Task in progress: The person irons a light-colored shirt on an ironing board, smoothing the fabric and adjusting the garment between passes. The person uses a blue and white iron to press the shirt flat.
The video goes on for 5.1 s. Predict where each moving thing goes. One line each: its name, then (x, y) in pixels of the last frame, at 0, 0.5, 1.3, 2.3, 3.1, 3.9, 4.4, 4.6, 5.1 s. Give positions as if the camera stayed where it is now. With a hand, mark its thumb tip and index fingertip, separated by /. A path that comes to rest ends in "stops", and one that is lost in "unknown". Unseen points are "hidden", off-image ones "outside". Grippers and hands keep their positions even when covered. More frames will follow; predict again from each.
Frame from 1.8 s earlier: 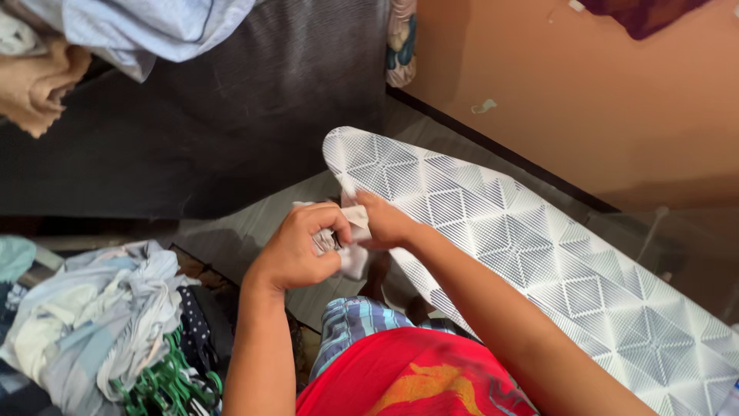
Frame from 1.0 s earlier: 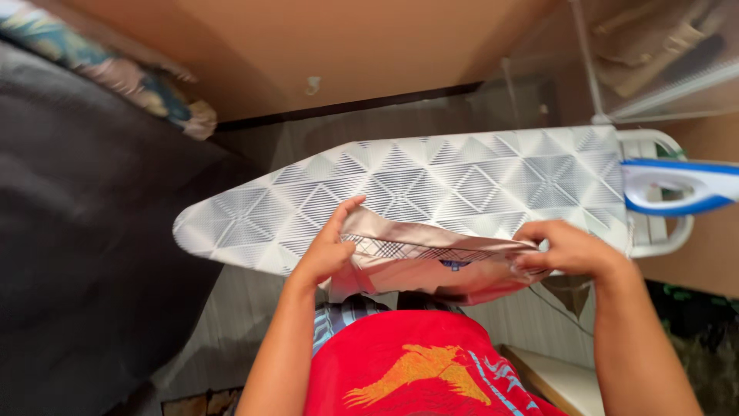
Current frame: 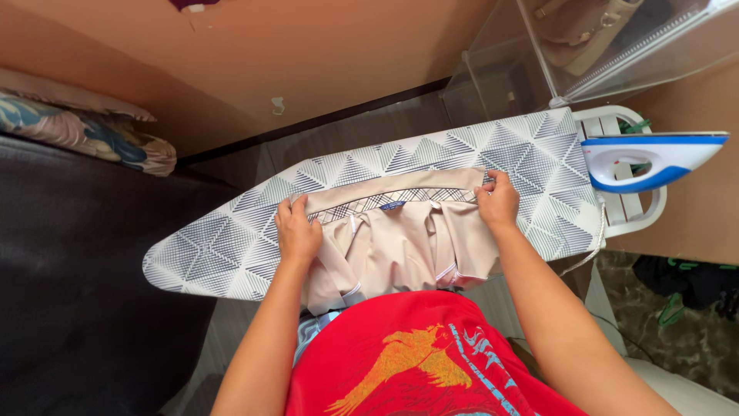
beige button-up shirt: (398, 237) (415, 230) (426, 241) (412, 231) (407, 233) (392, 241) stops
blue and white iron: (644, 161) (644, 161) (614, 173) (465, 163) (446, 175) (352, 187) (344, 187) (342, 187) (337, 184)
left hand: (316, 221)/(303, 196) (404, 211)/(406, 187) (466, 213)/(465, 195) (324, 207)/(305, 210) (315, 214)/(305, 212) (310, 229)/(305, 238) stops
right hand: (478, 188)/(491, 174) (523, 195)/(532, 190) (604, 189)/(625, 193) (472, 164)/(473, 141) (443, 179)/(446, 160) (343, 195)/(349, 178) (340, 198)/(342, 181) (337, 197)/(340, 180) (327, 193)/(331, 177)

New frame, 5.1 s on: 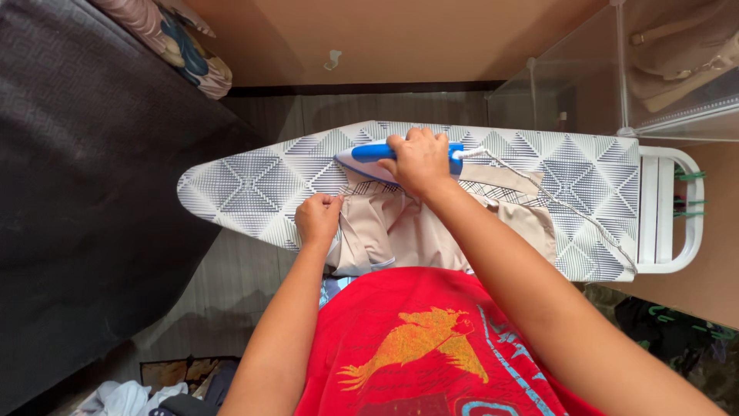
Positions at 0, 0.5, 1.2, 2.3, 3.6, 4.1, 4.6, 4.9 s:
blue and white iron: (398, 159) (486, 170) (500, 177) (410, 167) (424, 162) (520, 175) (465, 177) (486, 176)
right hand: (381, 166)/(390, 150) (479, 177)/(486, 159) (496, 184)/(503, 165) (392, 177)/(401, 159) (413, 170)/(420, 152) (518, 180)/(526, 163) (458, 185)/(465, 165) (476, 179)/(488, 162)

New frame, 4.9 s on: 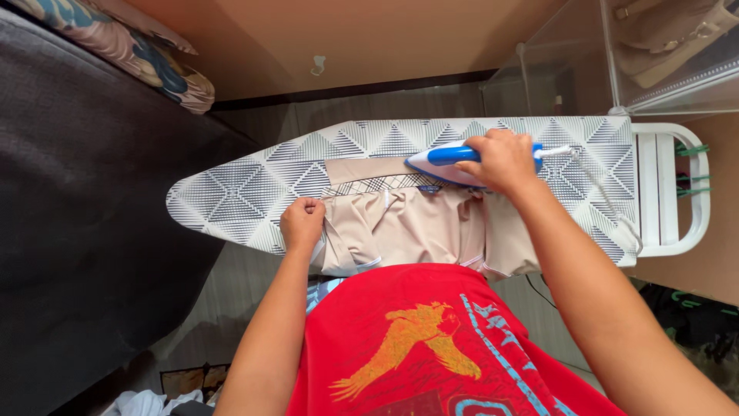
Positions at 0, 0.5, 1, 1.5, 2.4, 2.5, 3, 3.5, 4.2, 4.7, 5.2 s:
beige button-up shirt: (421, 222) (414, 223) (412, 226) (411, 227) (424, 220) (429, 222) (444, 220) (461, 226) (465, 230) (466, 236) (438, 218)
blue and white iron: (468, 162) (383, 163) (377, 161) (372, 160) (545, 156) (576, 148) (667, 162) (625, 243) (589, 272) stops
left hand: (321, 203)/(317, 206) (321, 203)/(318, 206) (322, 204)/(319, 207) (321, 204)/(318, 208) (320, 201)/(312, 201) (321, 199)/(306, 190) (395, 190)/(390, 165) (497, 182)/(497, 155) (527, 173)/(515, 164) (531, 195)/(535, 158) (478, 267)/(471, 263)
right hand: (458, 166)/(469, 148) (371, 172)/(377, 154) (362, 168)/(369, 151) (358, 167)/(367, 149) (543, 159)/(555, 142) (584, 154)/(599, 139) (660, 178)/(684, 169) (634, 237)/(638, 237) (589, 263)/(603, 264) (581, 266)/(597, 262) (585, 271)/(599, 262)

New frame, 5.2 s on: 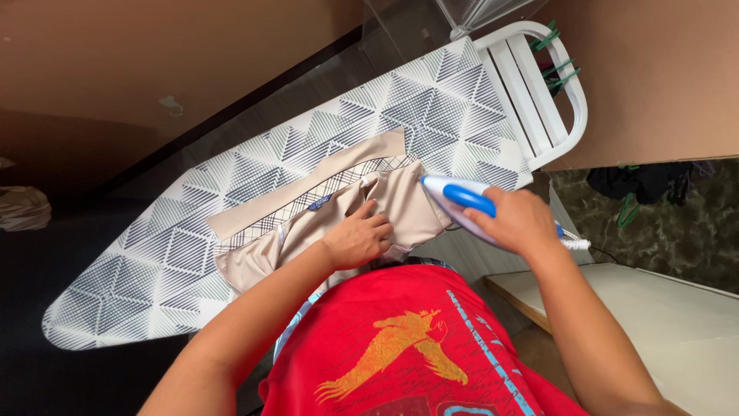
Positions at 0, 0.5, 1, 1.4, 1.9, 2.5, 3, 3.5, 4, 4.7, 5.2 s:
beige button-up shirt: (323, 220) (321, 226) (351, 230) (350, 228) (347, 223) (344, 223) (342, 220) (342, 219) (327, 217) (326, 217) (326, 201)
blue and white iron: (476, 209) (457, 225) (454, 212) (445, 204) (443, 186) (448, 182) (476, 190) (468, 220) (501, 147) (536, 104) (568, 101)
left hand: (379, 250)/(374, 248) (384, 188)/(386, 161) (376, 153)/(362, 156) (377, 152)/(362, 156) (367, 154)/(356, 148) (365, 158)/(353, 147) (364, 161)/(349, 147) (361, 156)/(353, 135) (390, 236)/(379, 230) (409, 190)/(414, 171) (390, 164)/(393, 131)
right hand: (470, 215)/(485, 198) (446, 224)/(469, 221) (441, 213)/(464, 211) (434, 208)/(457, 202) (434, 195)/(449, 181) (442, 188)/(458, 172) (466, 185)/(486, 174) (463, 218)/(485, 215) (504, 149)/(525, 143) (540, 120)/(566, 103) (557, 127)/(583, 118)

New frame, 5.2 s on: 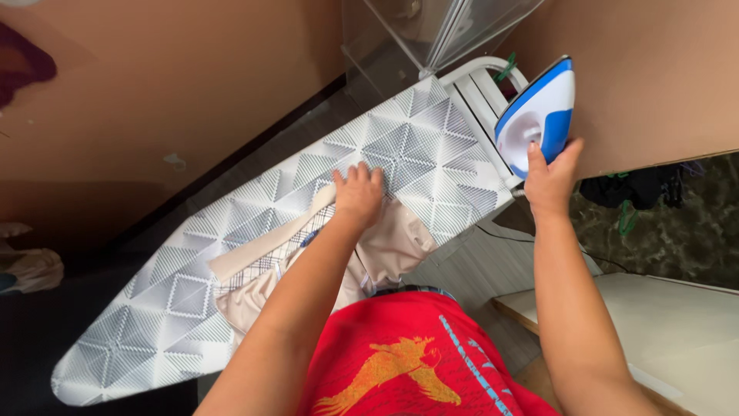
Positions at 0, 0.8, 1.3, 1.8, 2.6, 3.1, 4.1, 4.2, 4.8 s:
beige button-up shirt: (318, 240) (352, 248) (345, 255) (295, 269) (277, 271) (294, 266) (273, 236) (263, 233) (133, 121)
blue and white iron: (537, 121) (524, 120) (504, 126) stops
left hand: (376, 198)/(376, 167) (362, 203)/(358, 182) (365, 198)/(352, 192) (188, 223)/(182, 219) (154, 317)/(141, 322) (182, 347)/(191, 319) (156, 212)/(171, 203) (126, 199)/(143, 187) outside
right hand: (532, 146)/(556, 135) (506, 143)/(534, 129) (451, 206)/(456, 193) (402, 261)/(393, 247) (385, 209)/(368, 192) (389, 234)/(384, 212) (293, 161)/(283, 151) (288, 136)/(274, 122) outside

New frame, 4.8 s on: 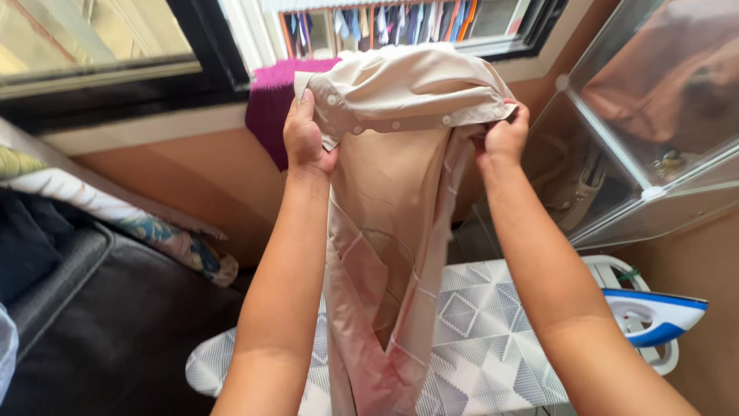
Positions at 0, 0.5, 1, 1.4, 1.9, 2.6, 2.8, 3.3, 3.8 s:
beige button-up shirt: (393, 196) (391, 255) (399, 279) (405, 179) (391, 213) (394, 250) (399, 207) (439, 233) (455, 282)
left hand: (305, 93)/(320, 78) (325, 206)/(335, 204) (359, 264)/(367, 266) (334, 131)/(353, 119) (329, 200)/(341, 188) (351, 234)/(358, 228) (335, 174)/(347, 167) (334, 243)/(343, 240) (349, 321)/(343, 331)
right hand: (493, 109)/(502, 98) (463, 175)/(459, 166) (447, 256)/(447, 248) (497, 167)/(497, 161) (444, 237)/(448, 222) (453, 269)/(466, 259) (493, 219)/(492, 211) (536, 238)/(536, 225) (539, 332)/(544, 325)

